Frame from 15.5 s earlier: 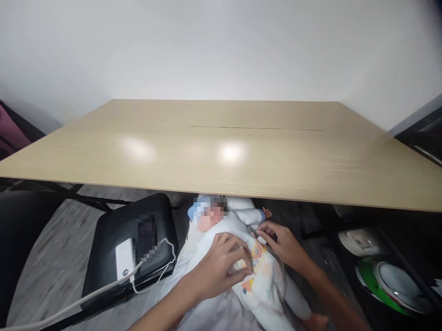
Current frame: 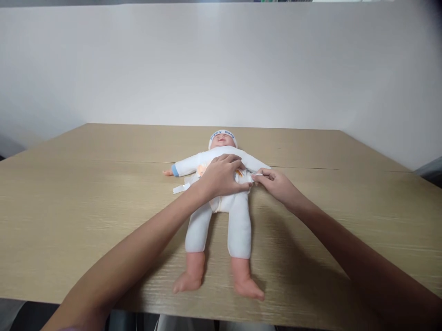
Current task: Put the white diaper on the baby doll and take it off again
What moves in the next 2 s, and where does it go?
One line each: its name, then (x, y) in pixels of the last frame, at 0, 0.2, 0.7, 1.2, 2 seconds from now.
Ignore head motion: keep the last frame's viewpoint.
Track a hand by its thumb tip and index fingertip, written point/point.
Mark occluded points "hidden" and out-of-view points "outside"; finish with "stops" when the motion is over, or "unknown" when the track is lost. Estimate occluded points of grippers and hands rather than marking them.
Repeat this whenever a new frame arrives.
left hand: (250, 185)/(246, 172) (246, 184)/(245, 168) (248, 183)/(244, 167) (239, 171)/(237, 150) (186, 189)/(176, 192)
right hand: (250, 175)/(258, 185) (237, 170)/(246, 179) (244, 183)/(240, 177) (246, 188)/(238, 170) (200, 174)/(198, 161)

